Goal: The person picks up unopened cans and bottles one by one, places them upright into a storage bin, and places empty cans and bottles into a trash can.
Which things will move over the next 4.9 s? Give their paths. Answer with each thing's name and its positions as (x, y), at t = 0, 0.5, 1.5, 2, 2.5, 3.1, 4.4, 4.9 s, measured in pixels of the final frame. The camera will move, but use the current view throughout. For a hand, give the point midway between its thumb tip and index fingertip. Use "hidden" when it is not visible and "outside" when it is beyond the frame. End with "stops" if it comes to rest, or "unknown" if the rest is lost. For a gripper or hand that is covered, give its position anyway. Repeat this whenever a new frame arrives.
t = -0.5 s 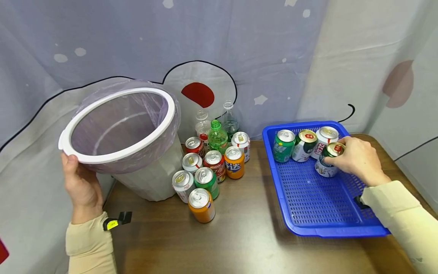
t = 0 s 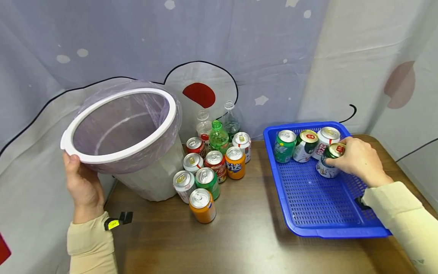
orange Fanta can: (235, 164) (235, 164) (235, 164) (235, 164) (234, 164) (236, 168) (236, 173) (260, 160)
right hand: (330, 153) (330, 153) (262, 154) (242, 157) (234, 158) (235, 161) (236, 166) (260, 151)

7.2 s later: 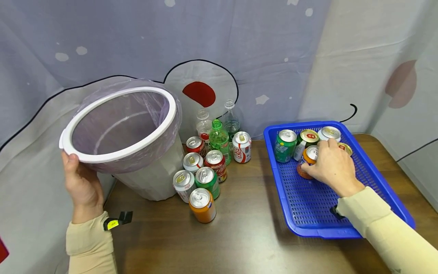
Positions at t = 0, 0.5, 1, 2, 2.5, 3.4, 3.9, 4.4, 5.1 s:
white Diet Coke can: (242, 148) (242, 148) (242, 148) (242, 148) (240, 148) (241, 148) (240, 147) (261, 144) (297, 163)
right hand: (311, 158) (311, 154) (307, 150) (245, 137) (240, 139) (241, 143) (241, 143) (263, 139) (296, 159)

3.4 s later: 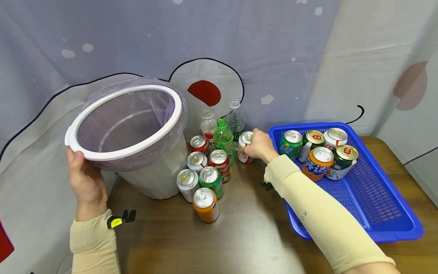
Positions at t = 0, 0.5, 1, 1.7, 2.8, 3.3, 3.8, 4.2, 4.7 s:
white Diet Coke can: (246, 148) (246, 147) (268, 144) (304, 165) (292, 165) stops
right hand: (245, 143) (246, 143) (268, 139) (301, 160) (289, 163) (290, 162) (292, 161) stops

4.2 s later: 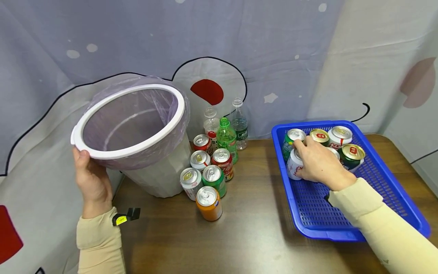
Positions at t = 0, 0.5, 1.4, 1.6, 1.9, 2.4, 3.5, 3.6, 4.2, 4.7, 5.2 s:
orange Fanta can: (209, 203) (209, 203) (209, 203) (209, 203) (209, 203) (208, 201) (212, 202) (213, 202) (223, 206) (244, 207) (291, 193)
right hand: (297, 160) (297, 159) (260, 172) (243, 178) (223, 189) (210, 196) (211, 199) (213, 199) (221, 204) (243, 199) (291, 186)

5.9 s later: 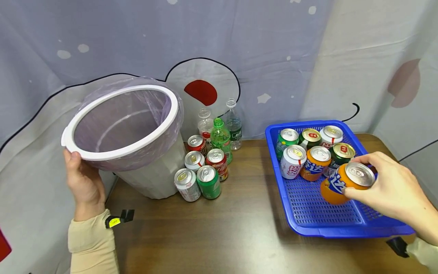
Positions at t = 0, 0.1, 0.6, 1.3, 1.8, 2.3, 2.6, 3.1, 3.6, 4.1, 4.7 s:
right hand: (346, 176) (348, 177) (348, 174) (345, 173) (344, 171) (345, 172) (345, 172) (343, 165) (309, 171) (255, 174) (217, 177)

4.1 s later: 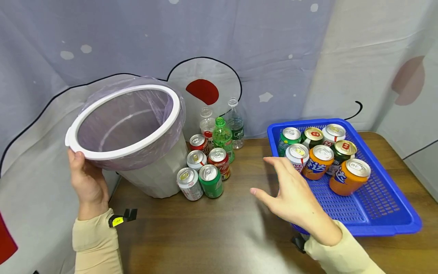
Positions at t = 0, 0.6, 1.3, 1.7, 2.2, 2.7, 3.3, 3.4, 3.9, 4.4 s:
green Sprite can: (211, 181) (211, 181) (210, 180) (210, 179) (214, 181) (217, 184) (229, 190) (233, 190) (279, 181) (328, 173)
right hand: (257, 173) (219, 176) (210, 177) (210, 177) (214, 179) (217, 181) (228, 187) (232, 187) (282, 175) (328, 165)

